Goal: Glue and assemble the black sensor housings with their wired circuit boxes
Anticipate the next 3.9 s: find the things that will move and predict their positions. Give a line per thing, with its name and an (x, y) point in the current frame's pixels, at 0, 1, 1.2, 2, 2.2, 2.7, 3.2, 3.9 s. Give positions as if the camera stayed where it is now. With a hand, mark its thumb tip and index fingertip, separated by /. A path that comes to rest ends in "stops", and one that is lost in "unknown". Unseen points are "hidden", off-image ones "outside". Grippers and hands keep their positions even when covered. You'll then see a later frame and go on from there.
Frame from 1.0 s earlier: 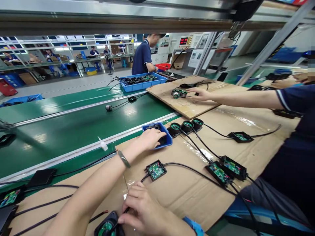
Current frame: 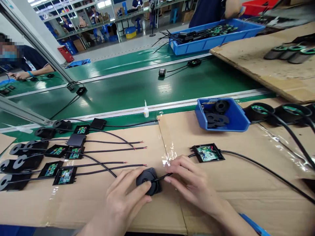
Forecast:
black sensor housing with wired circuit box: (149, 182) (149, 179) (149, 179) (149, 180) (148, 181) (144, 186) (143, 190) (145, 185)
black foam ring: (145, 179) (147, 181) (147, 182) (147, 181) (146, 180) (142, 185) (142, 188) (145, 182)
left hand: (146, 192)/(150, 183) (146, 189)/(154, 185) (147, 189)/(154, 185) (152, 190)/(155, 186) (146, 188)/(153, 184) (144, 192)/(142, 183) (134, 198)/(141, 190) (147, 181)/(152, 173)
right hand: (168, 175)/(167, 173) (170, 177)/(168, 175) (171, 177)/(168, 176) (177, 187)/(169, 184) (161, 186)/(155, 173) (142, 192)/(145, 172) (142, 197)/(145, 170) (144, 190)/(139, 174)

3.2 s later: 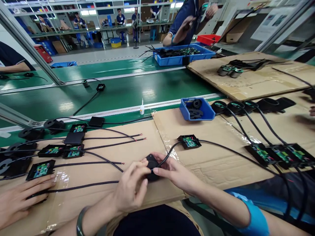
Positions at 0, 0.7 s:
left hand: (145, 175)/(151, 167) (152, 163)/(155, 157)

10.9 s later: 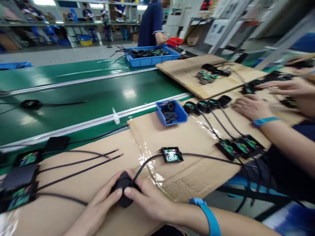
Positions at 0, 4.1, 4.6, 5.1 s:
black sensor housing with wired circuit box: hidden (179, 126) (122, 165) (121, 191)
right hand: (126, 191)/(121, 184) (174, 136)/(181, 113) (166, 190)/(162, 159) (166, 139)/(146, 140)

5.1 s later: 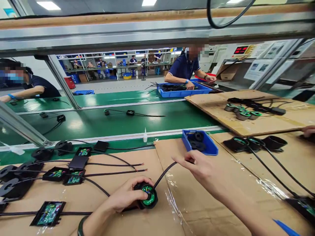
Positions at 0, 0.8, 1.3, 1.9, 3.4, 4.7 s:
black sensor housing with wired circuit box: (146, 195) (141, 186) (147, 195) (150, 199) (148, 194) (148, 195)
small white glue bottle: (145, 137) (150, 135) (189, 201) (181, 187) (170, 195) (171, 197)
left hand: (151, 198)/(152, 187) (149, 198)/(147, 180) (153, 214)/(153, 186) (159, 220)/(156, 190) (151, 206)/(154, 186) (149, 205)/(154, 186)
right hand: (191, 163)/(172, 158) (149, 138)/(148, 137) (194, 197)/(188, 191) (186, 182)/(181, 180) (165, 198)/(164, 189) (168, 200)/(165, 190)

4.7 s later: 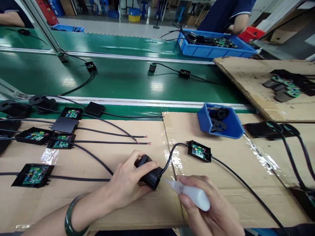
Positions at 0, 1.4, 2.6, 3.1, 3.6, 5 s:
black sensor housing with wired circuit box: (149, 172) (154, 178) (155, 171) (156, 159) (156, 160) (165, 162)
small white glue bottle: (192, 195) (207, 206) (266, 150) (157, 98) (159, 102) (174, 99)
left hand: (149, 181)/(158, 165) (167, 206)/(155, 170) (167, 191)/(156, 161) (167, 176)/(157, 154) (160, 174)/(161, 152) (217, 118)/(217, 115)
right hand: (182, 192)/(182, 182) (186, 193)/(184, 182) (230, 145)/(221, 136) (151, 102)/(154, 100) (156, 103)/(156, 101) (173, 157)/(176, 156)

